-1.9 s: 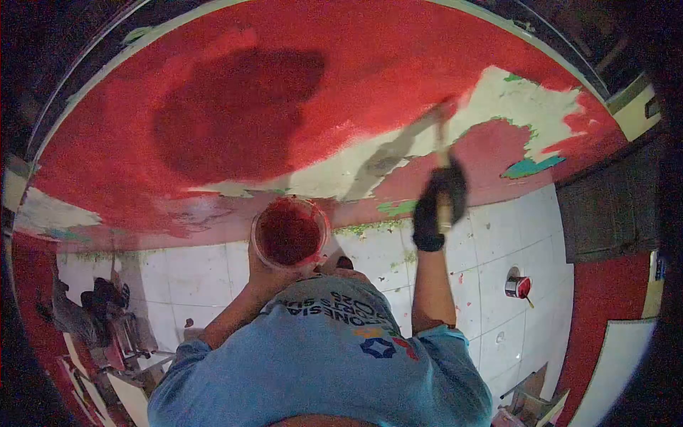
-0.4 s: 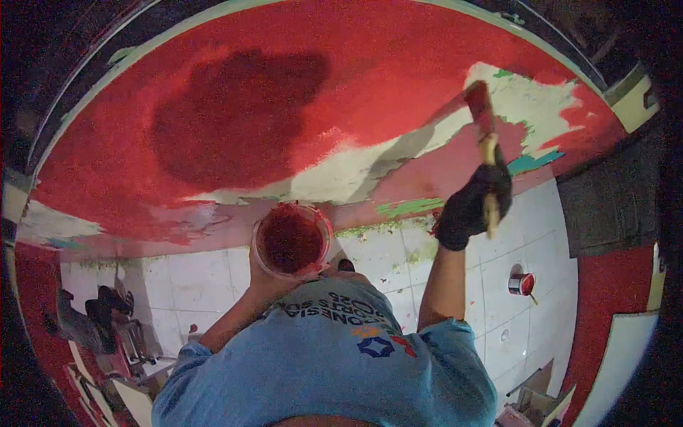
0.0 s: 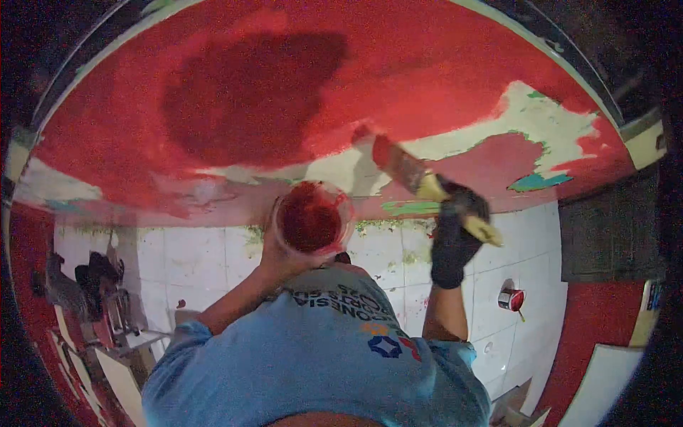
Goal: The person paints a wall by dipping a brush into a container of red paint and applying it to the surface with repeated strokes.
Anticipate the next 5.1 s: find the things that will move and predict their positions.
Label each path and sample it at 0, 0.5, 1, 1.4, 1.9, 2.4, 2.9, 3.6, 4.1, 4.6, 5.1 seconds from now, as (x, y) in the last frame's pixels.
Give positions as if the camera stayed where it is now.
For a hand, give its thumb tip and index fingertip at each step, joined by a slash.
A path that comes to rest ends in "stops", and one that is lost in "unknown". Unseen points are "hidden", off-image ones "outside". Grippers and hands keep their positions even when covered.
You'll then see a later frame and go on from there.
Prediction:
paintbrush with yellow handle: (426, 185) (345, 221) (325, 206) (318, 208) (375, 199) (408, 220) (523, 209) (559, 207) (565, 189) (578, 179) (590, 166)
clear plastic cup of red paint: (312, 220) (325, 221) (323, 220) (318, 220) (301, 221) (342, 226) (478, 219) (520, 202) (528, 191) (551, 184) (559, 171)
left hand: (336, 254)/(301, 194) (347, 257)/(314, 187) (340, 252)/(315, 190) (337, 251)/(310, 188) (328, 257)/(298, 185) (358, 269)/(344, 193) (486, 254)/(480, 195) (521, 233)/(528, 182) (534, 222)/(530, 174) (558, 205)/(551, 167) (566, 201)/(556, 148)
right hand: (438, 204)/(448, 189) (356, 215)/(361, 200) (333, 199)/(334, 187) (323, 197)/(331, 186) (400, 186)/(399, 181) (440, 211)/(433, 201) (539, 204)/(530, 198) (573, 205)/(564, 202) (577, 187)/(568, 186) (587, 178)/(582, 173) (599, 172)/(592, 167)

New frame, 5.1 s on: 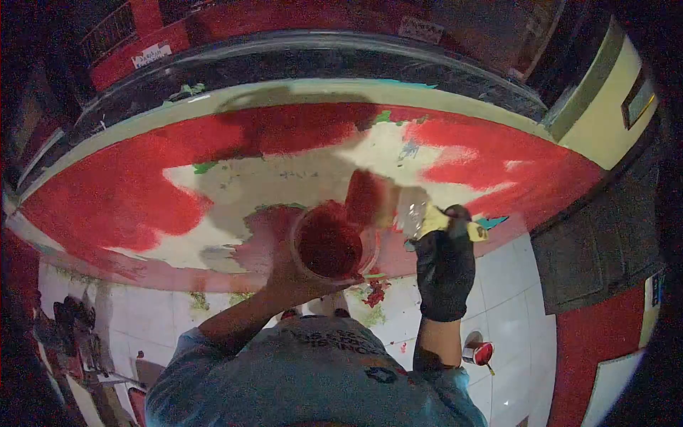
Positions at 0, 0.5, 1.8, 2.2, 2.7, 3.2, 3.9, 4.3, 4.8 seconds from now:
paintbrush with yellow handle: (427, 217) (457, 194) (521, 202) (477, 201) (502, 202) (516, 201) (549, 199) (549, 197) (530, 185)
clear plastic cup of red paint: (332, 244) (305, 249) (278, 293) (285, 295) (286, 294) (291, 290) (297, 291) (291, 294) (286, 291)
left hand: (356, 285)/(326, 212) (329, 293)/(298, 218) (294, 331)/(284, 274) (307, 330)/(304, 278) (311, 321)/(305, 278) (311, 320)/(303, 278) (327, 314)/(318, 284) (321, 308)/(308, 281) (282, 317)/(269, 293)
right hand: (449, 223)/(441, 215) (471, 219)/(479, 212) (519, 225)/(527, 222) (490, 220)/(491, 212) (502, 220)/(509, 214) (525, 218)/(524, 213) (539, 214)/(541, 215) (543, 209)/(547, 209) (524, 207)/(532, 203)

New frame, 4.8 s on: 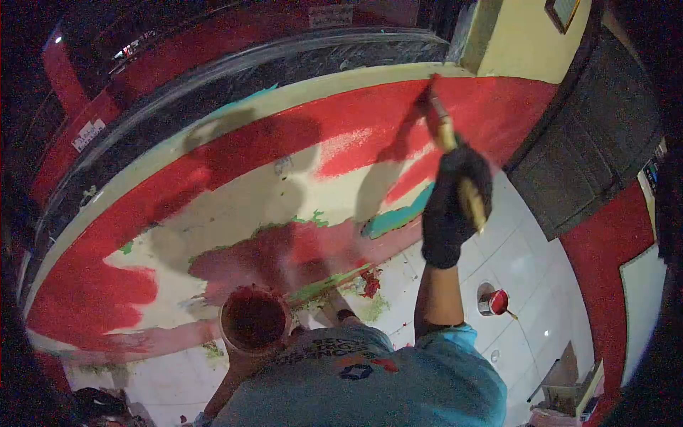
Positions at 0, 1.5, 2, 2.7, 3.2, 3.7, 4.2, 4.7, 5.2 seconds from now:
paintbrush with yellow handle: (446, 136) (440, 145) (332, 188) (332, 212) (308, 217) (172, 270) (261, 248) (178, 287) (186, 295)
clear plastic cup of red paint: (255, 320) (239, 328) (234, 331) (218, 341) (222, 342) (213, 346) (203, 349) (191, 350) (189, 352)
left hand: (261, 345)/(241, 327) (268, 336)/(247, 308) (258, 351)/(238, 315) (245, 360)/(218, 322) (236, 362)/(222, 327) (225, 360)/(209, 327) (205, 362)/(200, 325) (213, 376)/(184, 332) unknown
right hand: (447, 163)/(456, 154) (448, 162)/(455, 156) (338, 215)/(343, 203) (333, 229)/(353, 216) (309, 241)/(325, 231) (184, 315)/(179, 278) (266, 273)/(281, 268) (181, 305)/(188, 289) (192, 306)/(200, 302)

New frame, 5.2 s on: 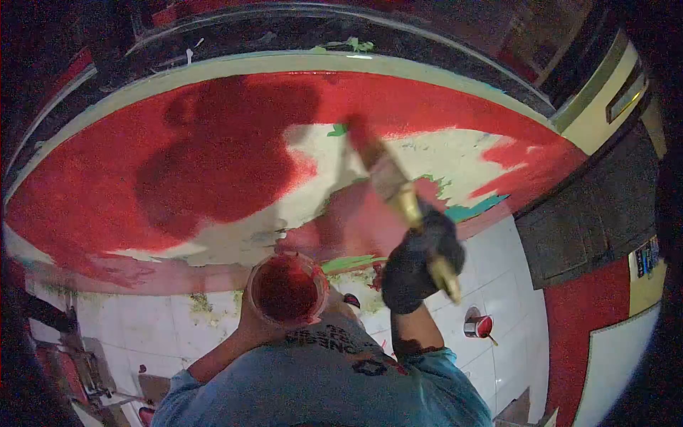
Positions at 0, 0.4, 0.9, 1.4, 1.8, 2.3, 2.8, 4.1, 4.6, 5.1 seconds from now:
paintbrush with yellow handle: (407, 204) (428, 201) (441, 207) (435, 242) (332, 266) (314, 270) (383, 240) (493, 195) (458, 206) (471, 203)
clear plastic cup of red paint: (287, 291) (284, 293) (280, 295) (298, 270) (312, 266) (314, 273) (311, 268) (347, 242) (318, 253) (325, 252)
right hand: (422, 214)/(427, 212) (434, 218)/(441, 211) (456, 219)/(459, 214) (445, 245)/(465, 224) (349, 258)/(353, 238) (319, 262)/(327, 250) (399, 230)/(405, 213) (501, 204)/(503, 198) (490, 212)/(492, 204) (474, 220)/(479, 206)

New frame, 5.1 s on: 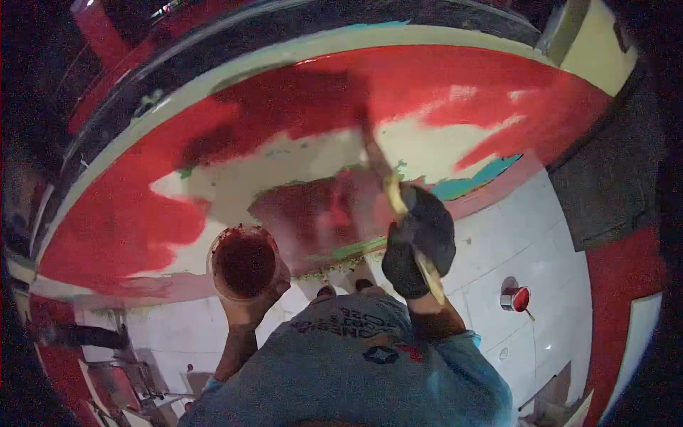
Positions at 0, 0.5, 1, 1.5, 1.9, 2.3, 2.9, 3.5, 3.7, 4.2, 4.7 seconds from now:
paintbrush with yellow handle: (395, 193) (407, 192) (432, 182) (478, 162) (416, 189) (503, 154) (406, 183) (382, 209) (324, 190) (326, 198) (314, 214)
clear plastic cup of red paint: (243, 263) (241, 264) (245, 262) (274, 258) (280, 254) (273, 258) (261, 259) (255, 260) (250, 259) (227, 266) (217, 273)
left hand: (283, 273)/(238, 237) (285, 278)/(230, 233) (281, 278)/(236, 232) (321, 278)/(274, 225) (324, 275)/(294, 235) (313, 283)/(270, 235) (297, 285)/(255, 240) (290, 287)/(250, 241) (284, 288)/(243, 236) (259, 296)/(219, 242) (243, 304)/(212, 251)
right hand: (402, 214)/(406, 195) (432, 198)/(437, 188) (449, 189)/(456, 181) (489, 180)/(493, 174) (411, 206)/(421, 182) (499, 172)/(509, 165) (432, 205)/(452, 184) (383, 251)/(405, 221) (329, 216)/(351, 186) (287, 243)/(303, 210) (260, 273)/(269, 241)

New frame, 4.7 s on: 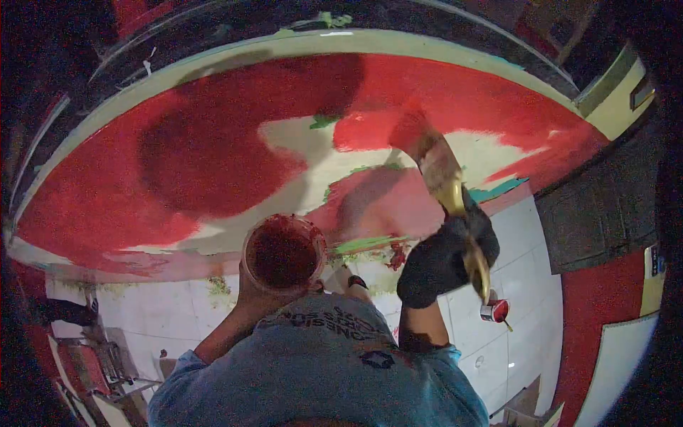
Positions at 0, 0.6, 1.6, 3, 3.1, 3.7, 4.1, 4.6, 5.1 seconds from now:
paintbrush with yellow handle: (451, 197) (356, 231) (482, 193) (503, 186) (487, 196) (523, 233) (522, 237) (524, 250) (552, 228)
clear plastic cup of red paint: (284, 254) (267, 257) (272, 266) (414, 243) (403, 240) (393, 235) (410, 241) (404, 245) (428, 244)
left hand: (316, 291)/(278, 228) (302, 289)/(264, 231) (308, 287)/(276, 238) (438, 264)/(426, 237) (427, 262)/(418, 237) (401, 271)/(401, 229) (421, 277)/(416, 224) (415, 279)/(415, 237) (442, 268)/(433, 239)
right hand: (371, 254)/(389, 220) (344, 250)/(357, 224) (474, 211)/(478, 207) (498, 199)/(502, 194) (485, 211)/(488, 203) (532, 244)/(525, 237) (534, 259)/(524, 246) (544, 271)/(529, 251) (558, 242)/(559, 232)

